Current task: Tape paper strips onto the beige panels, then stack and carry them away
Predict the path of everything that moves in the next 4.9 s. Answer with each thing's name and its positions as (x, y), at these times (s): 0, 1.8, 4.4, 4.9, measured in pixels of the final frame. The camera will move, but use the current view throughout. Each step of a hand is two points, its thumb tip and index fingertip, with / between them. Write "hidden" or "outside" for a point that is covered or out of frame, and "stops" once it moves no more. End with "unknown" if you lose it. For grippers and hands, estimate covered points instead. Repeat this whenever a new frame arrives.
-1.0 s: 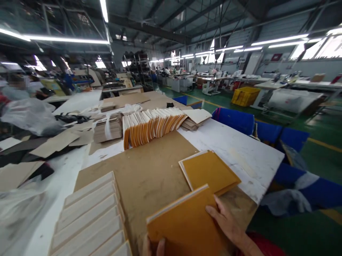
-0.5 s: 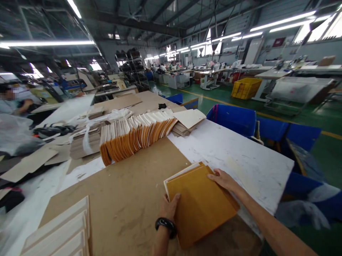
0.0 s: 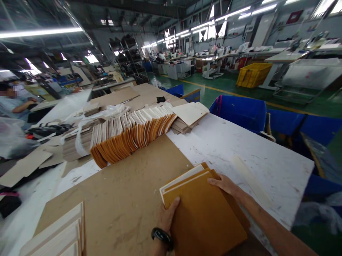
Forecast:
stack of orange-backed panels: (187, 177) (145, 235) (160, 214) (169, 225)
left hand: (178, 197)/(178, 197) outside/(114, 225) outside/(118, 231) unknown
right hand: (208, 180)/(207, 180) (145, 236)/(147, 186) unknown

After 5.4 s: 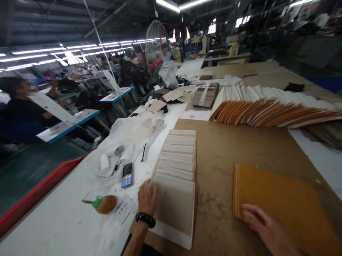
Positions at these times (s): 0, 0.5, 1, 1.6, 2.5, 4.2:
orange-backed beige panel: (171, 209) (170, 210) (187, 205) (171, 197) (170, 199) (206, 203)
left hand: (158, 185)/(153, 178) (144, 189)/(146, 183) (144, 180)/(147, 178) (149, 180)/(150, 176) (151, 186)/(149, 177) (188, 181)/(189, 176)
right hand: (234, 212)/(231, 208) (183, 197)/(185, 201) (172, 175)/(179, 180) (186, 193)/(187, 195) (185, 181)/(188, 173) (244, 189)/(248, 183)

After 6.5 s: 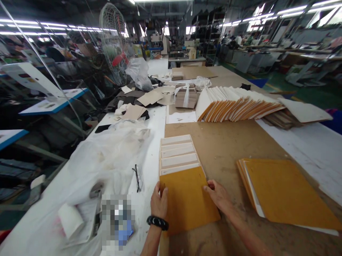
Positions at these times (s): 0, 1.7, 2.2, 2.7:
orange-backed beige panel: (188, 199) (281, 187) stops
orange-backed beige panel: (180, 161) (180, 161) (187, 180) (192, 152)
left hand: (165, 188)/(159, 182) (204, 179)/(194, 169) (171, 188)/(161, 181) (151, 163)/(157, 165)
right hand: (206, 187)/(206, 186) (256, 183)/(249, 180) (208, 180)/(207, 184) (191, 166)/(193, 165)

